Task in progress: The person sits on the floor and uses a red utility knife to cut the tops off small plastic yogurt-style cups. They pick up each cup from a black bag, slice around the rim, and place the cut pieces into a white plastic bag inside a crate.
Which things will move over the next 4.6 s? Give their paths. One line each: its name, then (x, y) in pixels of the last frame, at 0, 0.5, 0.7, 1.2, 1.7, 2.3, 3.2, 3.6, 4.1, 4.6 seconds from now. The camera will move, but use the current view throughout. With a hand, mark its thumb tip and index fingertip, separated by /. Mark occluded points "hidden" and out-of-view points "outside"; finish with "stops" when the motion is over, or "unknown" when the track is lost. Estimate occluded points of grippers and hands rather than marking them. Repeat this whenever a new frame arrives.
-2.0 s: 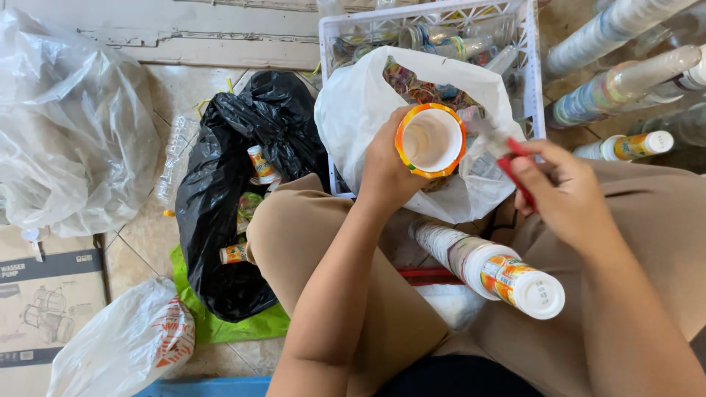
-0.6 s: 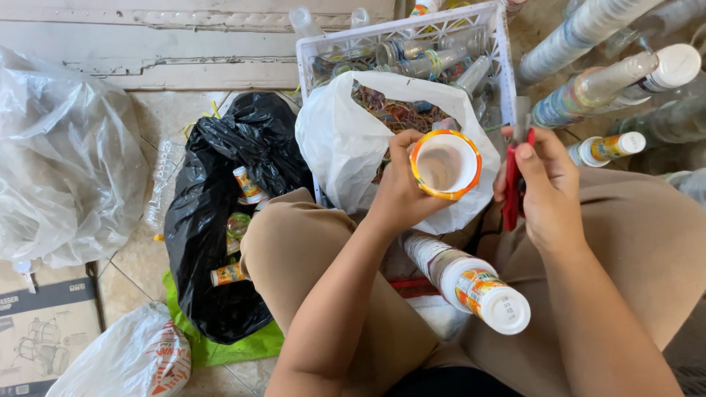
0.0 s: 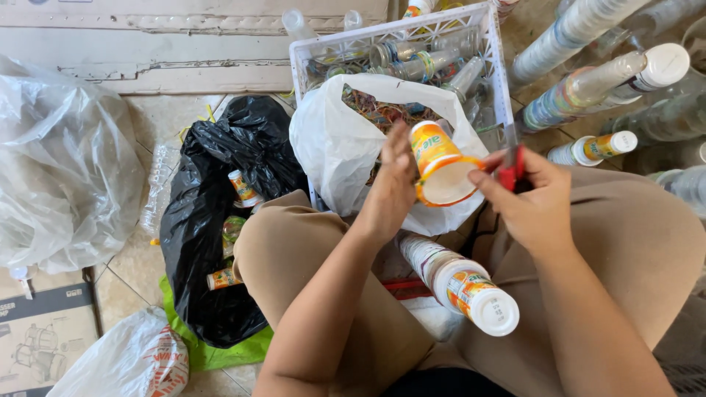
orange and white plastic cup: (439, 162) (389, 149) (372, 149) (377, 155) (380, 155) (384, 158) (389, 162) (395, 158) (378, 152) (370, 153)
red utility knife: (510, 171) (464, 173) (458, 199) (446, 193) (448, 193) (446, 190) (464, 191) (470, 196) (479, 185) (483, 178)
left hand: (407, 167)/(413, 127) (392, 160)/(375, 123) (375, 160)/(345, 105) (363, 137)/(350, 111) (373, 138)/(345, 107) (380, 139)/(343, 111) (396, 150)/(353, 111) (395, 144)/(354, 107) (357, 129)/(359, 101) (351, 128)/(348, 102)
right hand: (471, 174)/(490, 174) (465, 168)/(460, 147) (454, 179)/(445, 168) (441, 173)/(433, 192) (442, 175)/(436, 194) (443, 174)/(435, 193) (436, 169)/(440, 174) (447, 161)/(452, 171) (449, 162)/(450, 150) (462, 155)/(458, 145)

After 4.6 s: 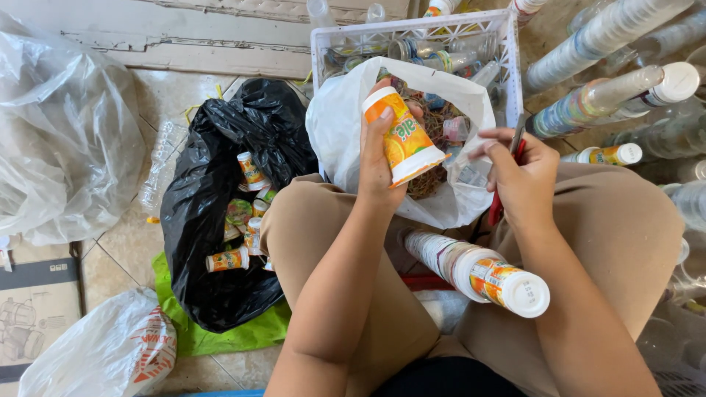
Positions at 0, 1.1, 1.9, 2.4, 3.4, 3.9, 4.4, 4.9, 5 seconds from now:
orange and white plastic cup: (402, 136) (416, 140) (421, 122) (421, 122) (406, 131) (391, 146) (390, 156) (391, 161) (397, 159)
red utility knife: (506, 171) (478, 189) (477, 167) (477, 172) (465, 172) (458, 170) (466, 171) (461, 183) (460, 184)
left hand: (389, 108)/(384, 84) (425, 120)/(387, 93) (426, 102)/(397, 80) (424, 103)/(395, 86) (410, 109)/(378, 99) (389, 122)/(363, 115) (397, 133)/(367, 122) (381, 138)/(365, 131) (382, 145)/(378, 132)
right hand: (488, 148)/(484, 137) (478, 151)/(466, 178) (477, 141)/(469, 166) (477, 139)/(466, 164) (468, 154)/(454, 170) (441, 179)/(452, 187) (445, 172)/(456, 183) (451, 168)/(451, 154) (451, 169)/(450, 156)

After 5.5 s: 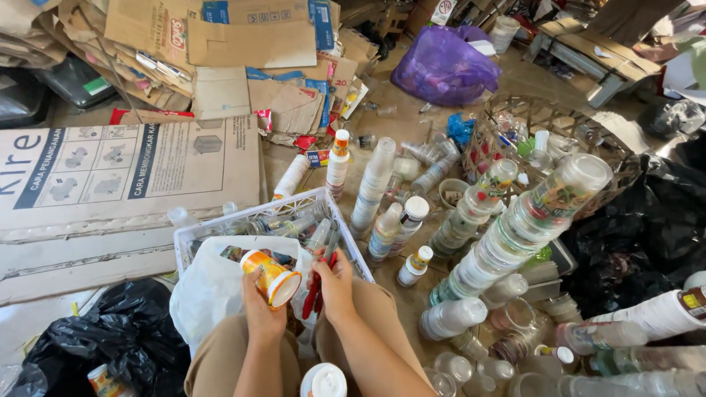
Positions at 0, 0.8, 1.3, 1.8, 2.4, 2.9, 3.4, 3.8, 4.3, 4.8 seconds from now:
orange and white plastic cup: (270, 277) (276, 275) (281, 276) (287, 287) (285, 289) (274, 278) stops
red utility knife: (318, 277) (322, 284) (329, 289) (327, 289) (319, 280) (323, 309) (330, 315) (322, 321) stops
left hand: (256, 272)/(265, 259) (261, 269)/(273, 260) (276, 269)/(261, 261) (274, 277)/(281, 275) (277, 290)/(281, 277) (271, 283)/(253, 269) (268, 281)/(254, 262) (256, 279)/(282, 265) (254, 282)/(278, 264) (261, 288)/(276, 264)
right hand: (315, 264)/(316, 254) (319, 268)/(318, 259) (318, 282)/(317, 273) (311, 288)/(308, 281) (307, 289)/(307, 286) (313, 284)/(308, 284) (312, 282)/(311, 294) (305, 285)/(306, 298) stops

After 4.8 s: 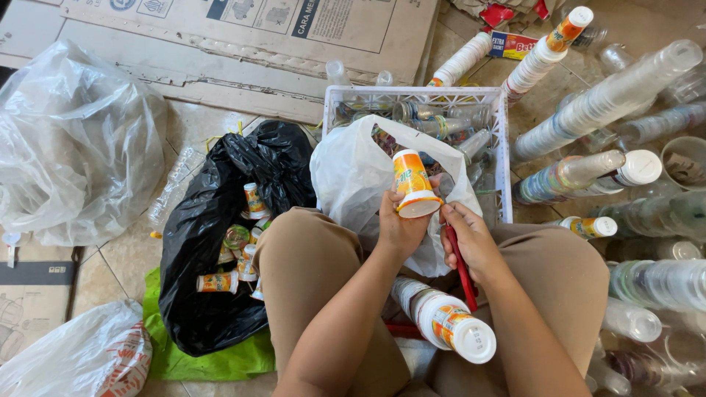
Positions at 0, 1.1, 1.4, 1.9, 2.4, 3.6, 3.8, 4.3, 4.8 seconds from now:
orange and white plastic cup: (414, 184) (418, 181) (416, 178) (417, 178) (417, 177) (418, 178) (412, 174) stops
left hand: (396, 194)/(418, 172) (418, 198)/(398, 159) (412, 193)/(391, 159) (416, 194)/(387, 156) (421, 194)/(381, 155) (418, 196)/(389, 144) (416, 195)/(382, 147) (420, 189)/(380, 148) (417, 185)/(375, 152)

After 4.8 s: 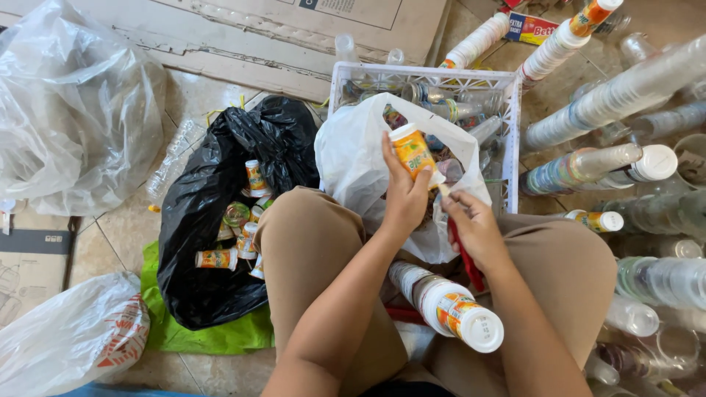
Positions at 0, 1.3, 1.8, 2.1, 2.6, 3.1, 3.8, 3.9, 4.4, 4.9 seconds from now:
orange and white plastic cup: (416, 156) (422, 163) (418, 159) (414, 158) (424, 169) (423, 170) (421, 161) (420, 161) (415, 159) (410, 163)
red utility knife: (459, 237) (460, 239) (460, 242) (457, 239) (463, 213) (465, 212) (466, 220) (463, 230) (459, 236) (457, 234)
left hand: (425, 170)/(383, 134) (434, 174)/(404, 134) (429, 168)/(397, 133) (425, 168)/(396, 135) (426, 175)/(415, 150) (426, 175)/(417, 151) (428, 170)/(404, 138) (428, 168)/(400, 137) (424, 165)/(390, 142) (427, 169)/(386, 152)
right hand: (448, 198)/(444, 209) (454, 199)/(448, 210) (453, 194)/(444, 207) (450, 197)/(442, 208) (437, 208)/(446, 213) (436, 204)/(447, 215) (450, 195)/(458, 221) (451, 191)/(454, 218) (461, 189)/(444, 204) (457, 188)/(443, 204)

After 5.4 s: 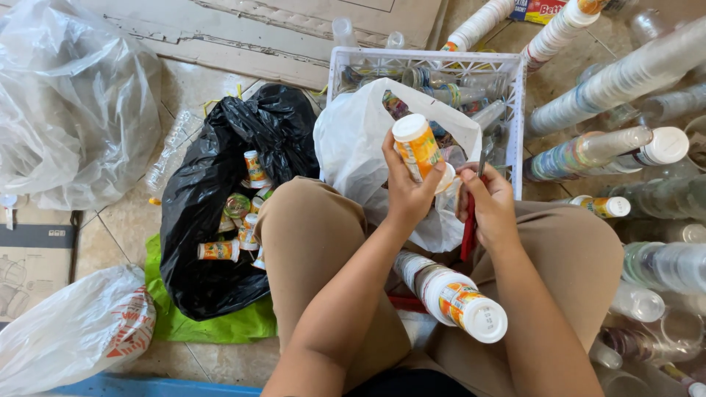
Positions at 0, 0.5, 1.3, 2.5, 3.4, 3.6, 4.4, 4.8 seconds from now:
orange and white plastic cup: (422, 152) (410, 146) (405, 139) (418, 143) (422, 146) (417, 144) (410, 145) (426, 147)
red utility knife: (472, 206) (474, 207) (465, 205) (458, 214) (458, 220) (456, 227) (457, 223) (466, 221)
left hand: (443, 163)/(398, 127) (432, 159)/(385, 127) (404, 143)/(389, 121) (417, 151)/(397, 123) (426, 156)/(400, 125) (425, 152)/(395, 124) (430, 144)/(390, 126) (432, 151)/(406, 130)
right hand: (467, 170)/(462, 172) (454, 184)/(457, 189) (474, 167)/(455, 174) (457, 172)/(446, 184) (458, 173)/(447, 188) (454, 176)/(443, 191) (449, 178)/(439, 194) (463, 173)/(451, 188)

